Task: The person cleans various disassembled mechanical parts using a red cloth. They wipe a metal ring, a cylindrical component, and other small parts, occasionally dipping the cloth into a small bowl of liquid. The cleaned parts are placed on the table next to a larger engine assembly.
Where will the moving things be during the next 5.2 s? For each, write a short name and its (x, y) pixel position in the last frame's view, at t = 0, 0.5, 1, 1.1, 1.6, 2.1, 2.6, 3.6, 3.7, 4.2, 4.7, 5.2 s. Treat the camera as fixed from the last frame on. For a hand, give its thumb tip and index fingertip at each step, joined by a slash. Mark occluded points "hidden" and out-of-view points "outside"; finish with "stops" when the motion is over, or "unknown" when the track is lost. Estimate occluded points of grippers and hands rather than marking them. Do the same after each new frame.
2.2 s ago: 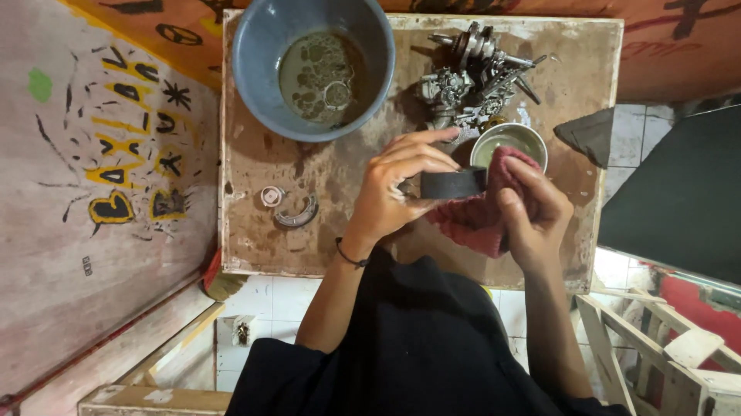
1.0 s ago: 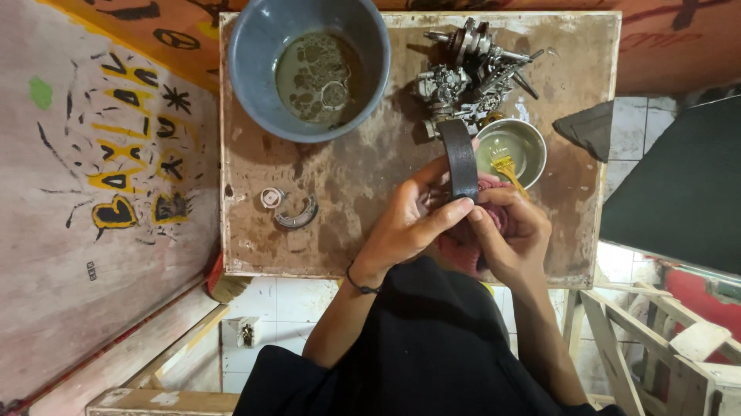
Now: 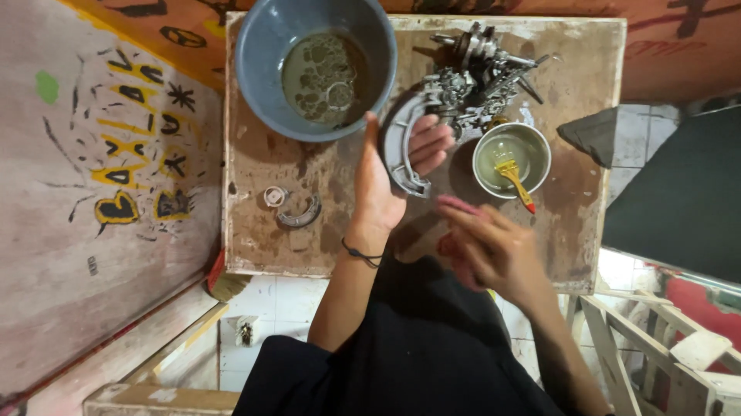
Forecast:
curved metal brake shoe: (394, 144) (410, 142) (387, 125) (401, 130) (420, 143) (437, 155) (452, 162) (432, 149) (430, 150) (446, 156) (415, 127) (437, 150)
red cloth: (460, 233) (448, 221) (434, 224) (446, 221) (438, 216) (450, 208) (456, 195) (439, 196) (457, 186) (436, 221) (461, 191) (468, 175)
left hand: (364, 116)/(431, 119) (391, 120)/(447, 123) (363, 133)/(413, 97) (389, 137)/(430, 101) (399, 118)/(449, 148) (455, 161)/(462, 145) (427, 158)/(443, 173) (404, 148)/(422, 169) (408, 148)/(429, 167) (418, 150)/(427, 140) (386, 135)/(417, 124) (431, 150)/(443, 131)
right hand: (454, 235)/(443, 205) (443, 231)/(430, 190) (439, 218)/(427, 185) (449, 203)/(440, 169) (432, 195)/(423, 157) (458, 186)/(454, 154) (460, 187)/(460, 170) (450, 198)/(428, 175) (470, 171)/(455, 144) (436, 208)/(421, 184) (459, 173)/(483, 119) (469, 158)/(481, 131)

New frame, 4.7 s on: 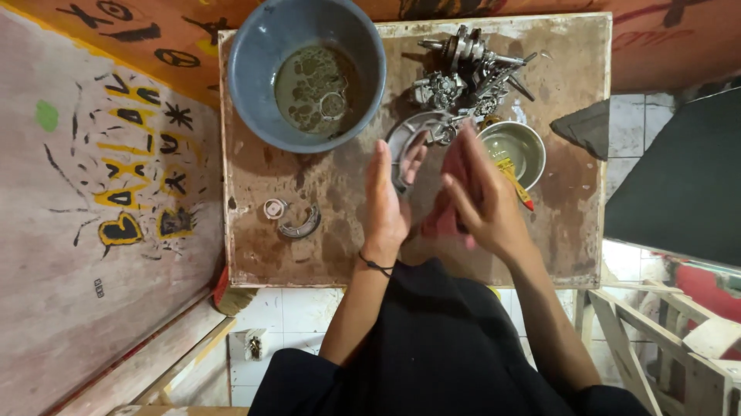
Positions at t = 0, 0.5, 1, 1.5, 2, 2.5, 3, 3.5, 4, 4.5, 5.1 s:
curved metal brake shoe: (404, 135) (427, 156) (433, 174) (428, 189) (418, 183) (408, 175) (420, 161) (389, 145) (369, 151) (372, 152) (438, 156)
red cloth: (452, 196) (458, 180) (495, 168) (450, 186) (442, 211) (437, 221) (445, 203) (433, 205) (429, 204) (427, 208) (453, 201)
left hand: (376, 145)/(406, 132) (421, 157)/(433, 138) (425, 165)/(455, 153) (419, 170)/(436, 163) (407, 164)/(430, 166) (403, 150)/(415, 156) (407, 152)/(428, 146) (368, 134)/(386, 117) (350, 144)/(362, 130) (340, 152)/(344, 131) (420, 145)/(441, 134)
right hand: (448, 178)/(467, 125) (459, 163)/(468, 136) (510, 141)/(529, 133) (442, 181)/(439, 163) (425, 224)/(412, 211) (433, 218)/(426, 206) (441, 215)/(438, 198) (439, 218)/(433, 196) (434, 214)/(428, 192) (433, 217)/(425, 200) (457, 201)/(448, 180)

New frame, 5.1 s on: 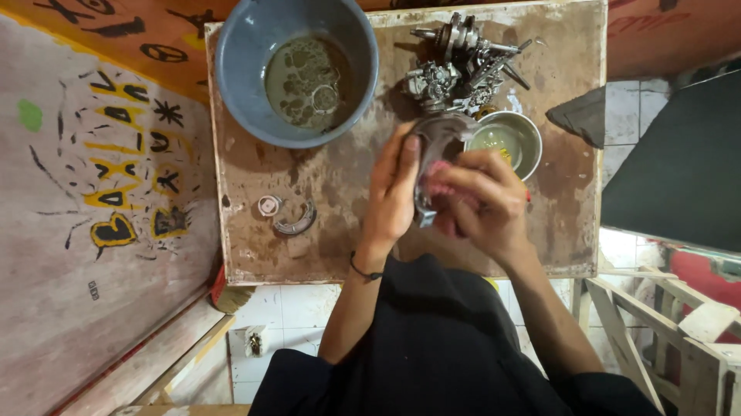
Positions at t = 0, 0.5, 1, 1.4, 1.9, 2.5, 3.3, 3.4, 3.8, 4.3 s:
curved metal brake shoe: (431, 148) (429, 156) (309, 207) (299, 202) (321, 211) (301, 211) (295, 213) (295, 213) (291, 200) (310, 206)
curved metal brake shoe: (299, 224) (299, 224) (299, 224) (299, 224) (310, 236) (308, 243) (315, 240) (315, 240) (318, 244) (312, 245)
red cloth: (447, 194) (478, 190) (466, 230) (454, 228) (440, 232) (434, 231) (420, 223) (413, 213) stops
left hand: (413, 137)/(433, 126) (419, 158)/(427, 131) (310, 214)/(305, 209) (294, 212)/(286, 201) (310, 217)/(307, 209) (284, 220)/(282, 214) (302, 240)/(285, 249) (302, 238)/(290, 248) (303, 228)/(291, 230) (301, 236)/(300, 236)
right hand: (451, 194)/(442, 173) (490, 162)/(496, 152) (483, 206)/(482, 196) (458, 206)/(457, 195) (443, 213)/(441, 202) (429, 214)/(429, 204) (395, 220)/(400, 203) (361, 214)/(362, 198) (315, 202)/(296, 184) (319, 200)/(304, 187)

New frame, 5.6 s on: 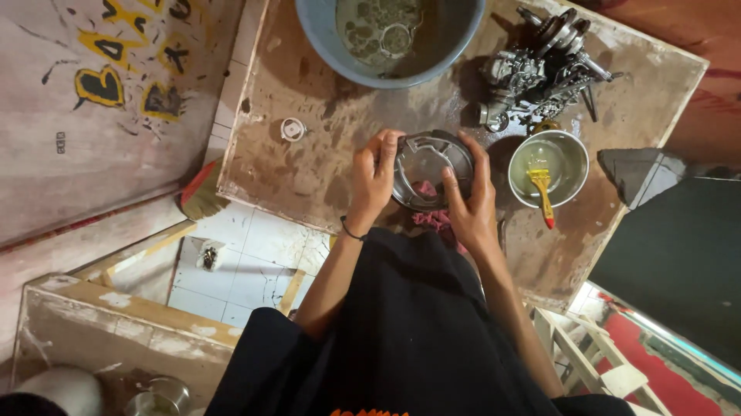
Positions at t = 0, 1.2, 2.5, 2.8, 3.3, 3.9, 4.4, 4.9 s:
curved metal brake shoe: (449, 143) (477, 186) (511, 208) (517, 203) (513, 202) (515, 197) (508, 191) (504, 183)
curved metal brake shoe: (402, 187) (438, 216) (453, 206) (456, 207) (451, 203) (452, 198) (451, 194) (445, 189)
left hand: (391, 135)/(403, 140) (466, 199)/(464, 176) (481, 170)/(497, 151) (485, 172)/(497, 151) (487, 176)/(492, 153) (494, 174)/(498, 150) (491, 165)/(497, 144) (481, 156)/(484, 139)
right hand: (447, 169)/(464, 136) (482, 197)/(485, 177) (514, 183)/(509, 164) (525, 178)/(520, 159) (520, 177)/(515, 158) (516, 179)/(518, 157) (515, 179)/(515, 151) (478, 213)/(505, 164)

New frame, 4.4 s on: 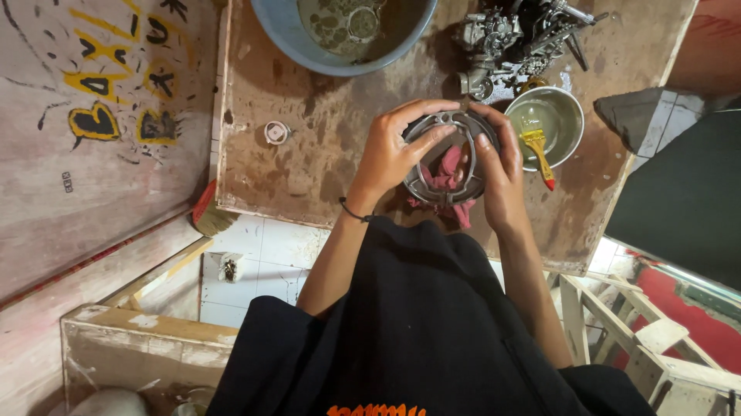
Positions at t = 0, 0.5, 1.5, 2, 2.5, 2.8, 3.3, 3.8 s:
curved metal brake shoe: (477, 153) (473, 146) (383, 151) (339, 167) (333, 165) (307, 158) (302, 150) (302, 150)
curved metal brake shoe: (416, 165) (411, 161) (355, 162) (324, 175) (322, 177) (317, 176) (309, 174) (309, 174)
red cloth: (448, 183) (448, 183) (448, 183) (448, 183) (448, 183) (461, 168) (559, 160) (643, 124)
left hand: (449, 128)/(452, 105) (440, 121)/(440, 103) (370, 144)/(366, 136) (338, 164)/(325, 158) (351, 174)/(311, 152) (316, 180)/(299, 148) (391, 152)/(384, 132) (505, 103)/(515, 88)
right hand: (479, 139)/(476, 110) (447, 181)/(471, 125) (369, 177)/(391, 136) (343, 187)/(346, 165) (383, 191)/(388, 169) (427, 213)/(435, 170) (491, 186)/(486, 177) (524, 190)/(521, 189)

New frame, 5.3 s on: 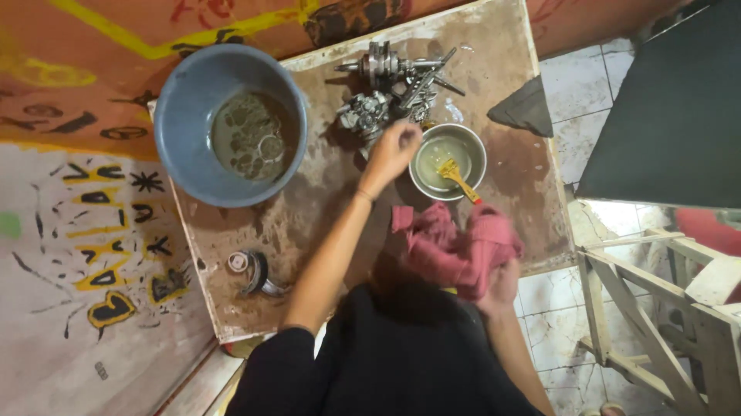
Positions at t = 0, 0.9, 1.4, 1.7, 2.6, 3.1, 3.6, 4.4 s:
red cloth: (457, 248) (457, 256) (454, 260) (454, 259) (455, 266) hidden hidden (442, 262)
long thin metal rod: (433, 74) (458, 79) (456, 114) stops
round steel ball bearing: hidden (433, 68) hidden hidden (436, 61) (433, 66) (410, 52) (412, 26)
left hand: (420, 136)/(418, 131) (439, 109)/(441, 88) (429, 81)/(444, 60) (434, 88)/(441, 69) (433, 86)/(433, 46) (426, 50)/(429, 47) (404, 42)/(405, 23) (410, 41)/(407, 33)
right hand: (503, 242)/(480, 224) (486, 261)/(468, 252) (487, 270)/(471, 262) (486, 273)/(473, 263) (482, 285)/(470, 272) unknown

